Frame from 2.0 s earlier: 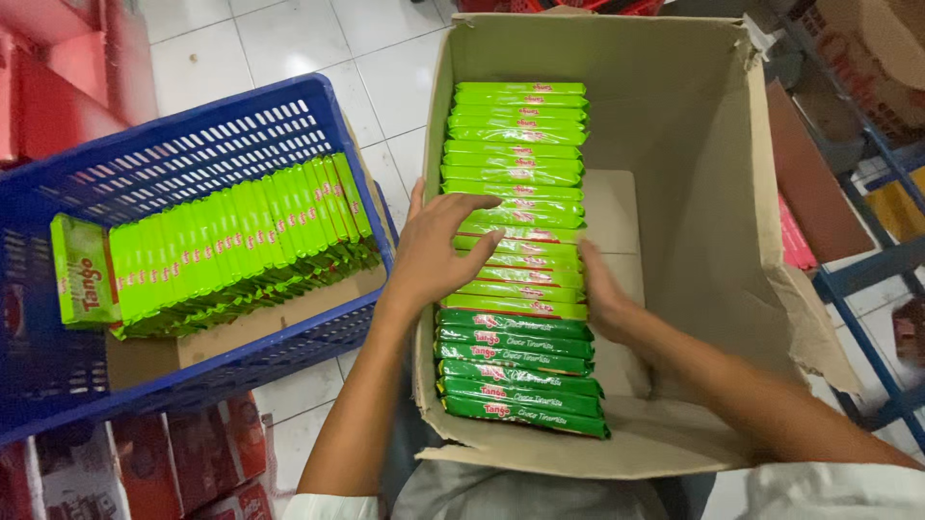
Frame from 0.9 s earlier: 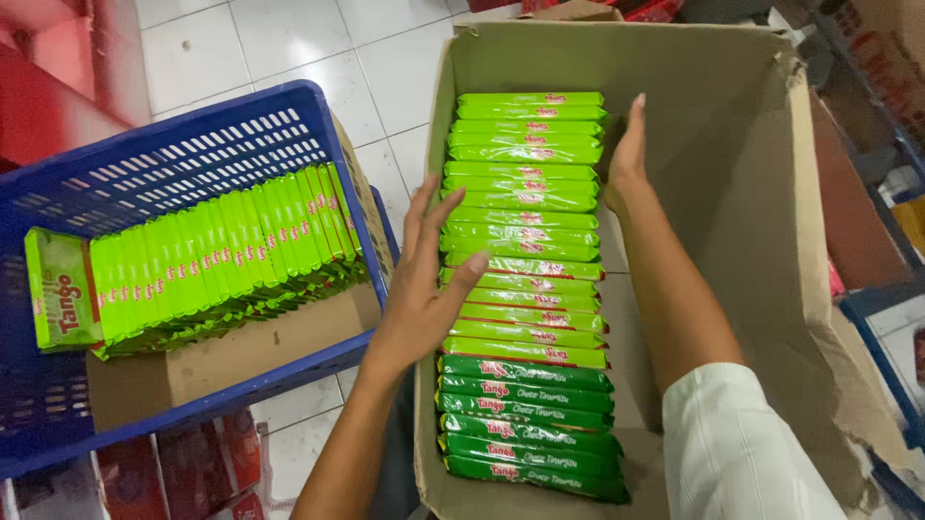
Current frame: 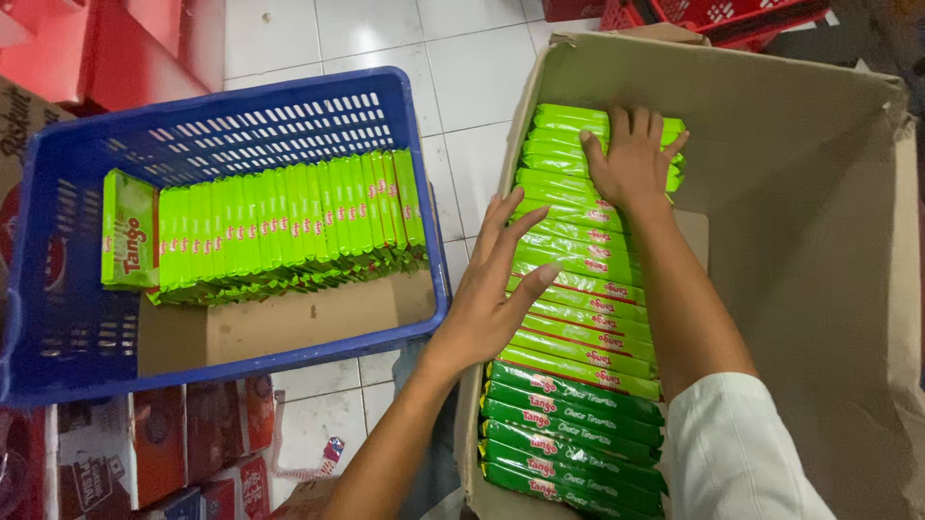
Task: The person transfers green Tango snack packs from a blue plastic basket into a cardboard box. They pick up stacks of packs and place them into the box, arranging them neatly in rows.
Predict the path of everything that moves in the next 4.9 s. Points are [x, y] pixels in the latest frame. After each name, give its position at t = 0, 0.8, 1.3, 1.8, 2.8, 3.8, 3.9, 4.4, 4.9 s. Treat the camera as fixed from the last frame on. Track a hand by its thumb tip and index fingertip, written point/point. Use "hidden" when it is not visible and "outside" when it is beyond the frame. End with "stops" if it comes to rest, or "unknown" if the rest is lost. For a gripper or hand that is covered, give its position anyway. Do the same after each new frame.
lime green Tango wafer pack: [130, 231] [130, 231] [118, 226] [150, 216] [718, 207] [714, 96] [704, 95] [643, 100] [639, 97]
left hand: [550, 275]/[546, 221] [331, 235]/[313, 204] [163, 272]/[109, 263] [143, 269]/[143, 263] [723, 283]/[746, 278] [634, 165]/[601, 128] [636, 159]/[598, 126] [613, 170]/[583, 134] [631, 150]/[615, 87]
right hand: [588, 140]/[611, 120] [583, 141]/[596, 133] unknown

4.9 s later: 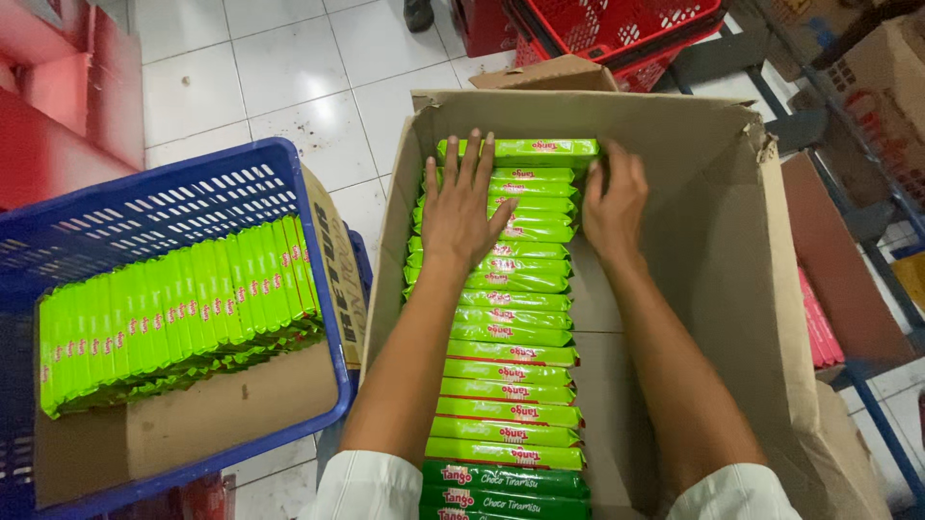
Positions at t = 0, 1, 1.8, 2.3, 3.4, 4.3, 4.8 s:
lime green Tango wafer pack: [517, 150] [499, 160] [493, 161] [492, 165] [497, 173] [496, 162] [499, 171]
left hand: [516, 204]/[490, 145] [522, 206]/[464, 164] [519, 209]/[488, 166] stops
right hand: [599, 169]/[603, 147] [530, 190]/[562, 179] [521, 199]/[546, 181] [519, 207]/[536, 189] [560, 178]/[566, 171] [573, 167]/[580, 155] [583, 195]/[552, 185]

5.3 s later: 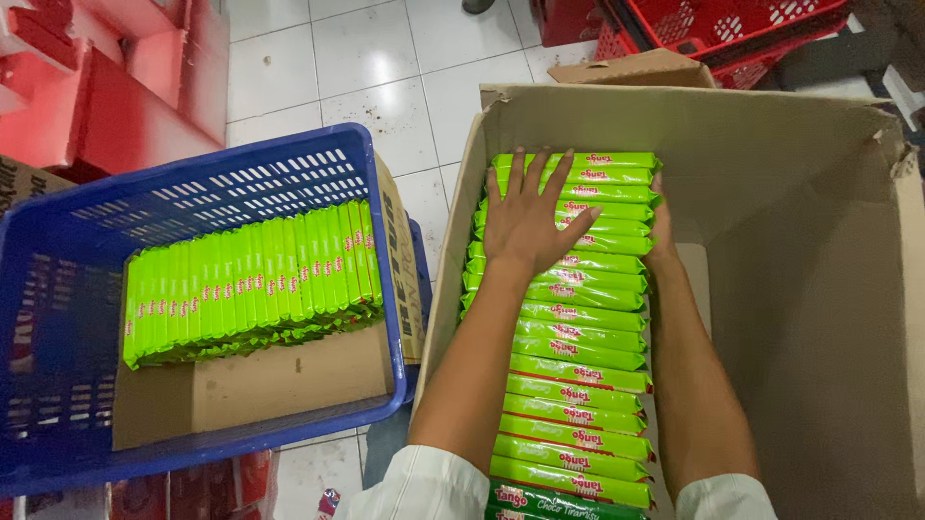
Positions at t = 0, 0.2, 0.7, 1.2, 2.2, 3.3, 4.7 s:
left hand: [597, 218]/[571, 164] [599, 217]/[566, 162] [587, 219]/[560, 168] [586, 218]/[562, 169] [582, 220]/[564, 174] [578, 212]/[557, 167] [574, 213]/[533, 178]
right hand: [654, 171]/[615, 174] [664, 178]/[619, 177] [667, 177]/[616, 172] [653, 156]/[626, 197] [667, 182]/[688, 212] [645, 209]/[627, 214] [643, 215]/[615, 211]

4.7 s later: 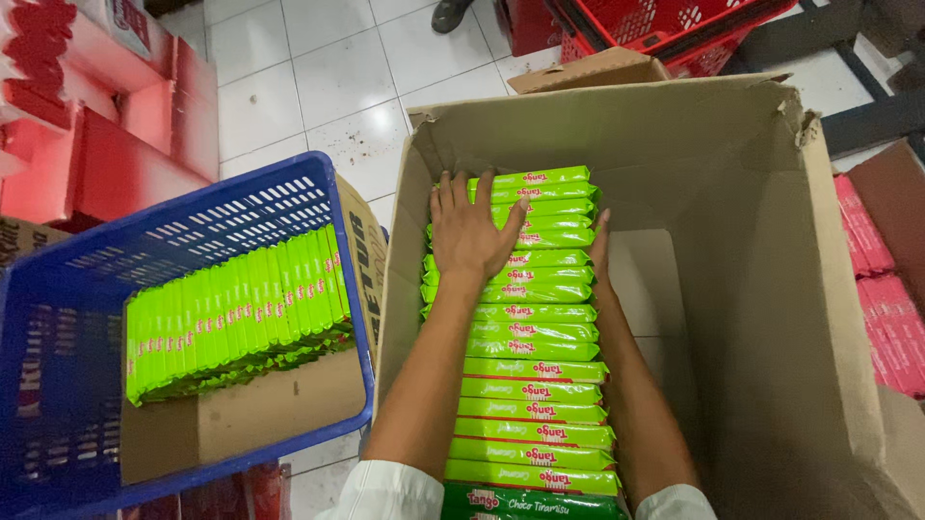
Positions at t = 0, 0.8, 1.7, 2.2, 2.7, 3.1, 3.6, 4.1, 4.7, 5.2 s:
left hand: [527, 211]/[488, 182] [528, 212]/[491, 184] [548, 253]/[511, 206] [560, 382]/[545, 326] [447, 429]/[454, 392] [467, 438]/[461, 398] [502, 443]/[501, 407] [359, 469]/[352, 403] [391, 326]/[354, 265] [386, 288]/[379, 260]
right hand: [600, 206]/[580, 205] [582, 205]/[572, 195] [580, 208]/[569, 188] [512, 312]/[533, 255] [568, 471]/[567, 400] outside/[504, 466] outside/[458, 519] outside/[497, 476] outside/[552, 437] outside/[591, 445]

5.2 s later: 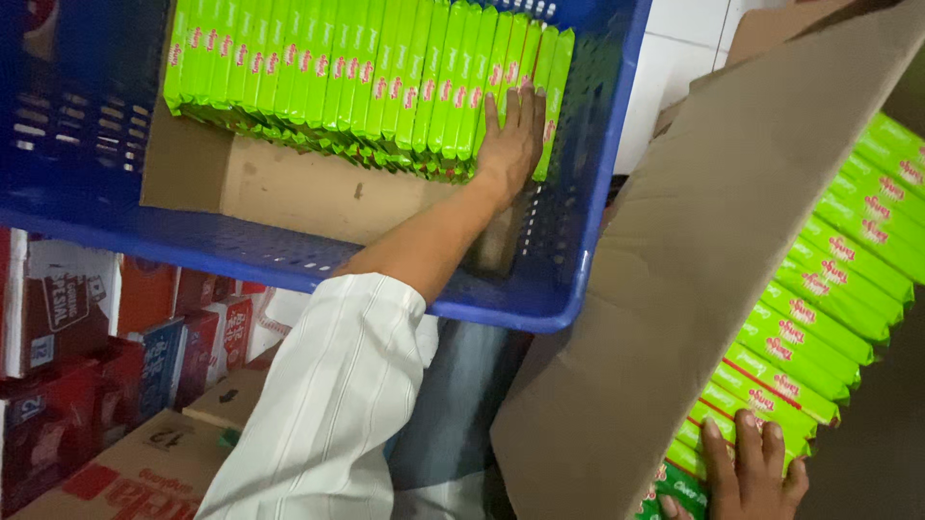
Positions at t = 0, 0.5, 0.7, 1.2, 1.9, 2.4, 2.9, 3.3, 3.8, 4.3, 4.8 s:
lime green Tango wafer pack: [555, 101] [554, 81] [557, 82] [556, 76] [654, 225] outside outside outside outside outside outside
left hand: [531, 137]/[542, 98] [519, 145]/[549, 90] [557, 145]/[577, 78] [553, 149]/[557, 101] [476, 179]/outside outside outside [773, 415]/[817, 362] [749, 318]/[798, 252] [761, 320]/[812, 253] [759, 317]/[790, 257]
right hand: [661, 502]/[713, 431] [657, 494]/[710, 420] [662, 490]/[713, 419] [652, 483]/[698, 415] [693, 480]/[702, 418] outside outside/[840, 389] outside outside [889, 127]/outside [817, 118]/[876, 79]

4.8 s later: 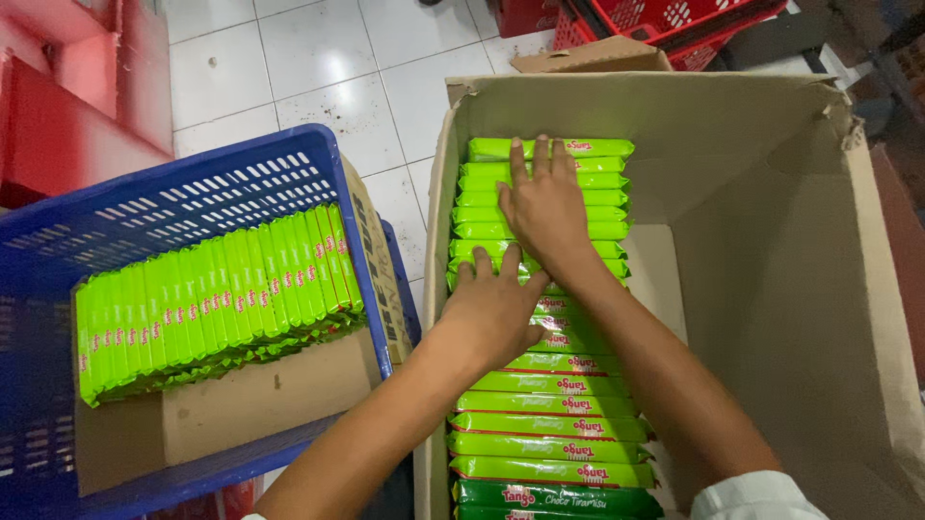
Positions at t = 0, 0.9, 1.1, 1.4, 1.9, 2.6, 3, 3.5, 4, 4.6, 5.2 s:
left hand: [540, 339]/[538, 285] [540, 339]/[543, 278] [543, 339]/[544, 278] [540, 338]/[541, 279] [540, 328]/[541, 269] [533, 295]/[539, 265] [329, 323]/[309, 291] [355, 295]/[334, 275] [367, 279]/[362, 250] [403, 313]/[394, 282] [357, 288]/[372, 273]
right hand: [501, 191]/[516, 153] [554, 183]/[567, 161] [538, 187]/[570, 162] [563, 185]/[572, 163] [628, 171]/[611, 161] [541, 249]/[555, 194] [578, 408]/[569, 334] [645, 484]/[643, 404] [653, 467]/[650, 426] [661, 473]/[642, 430] outside/[605, 430]

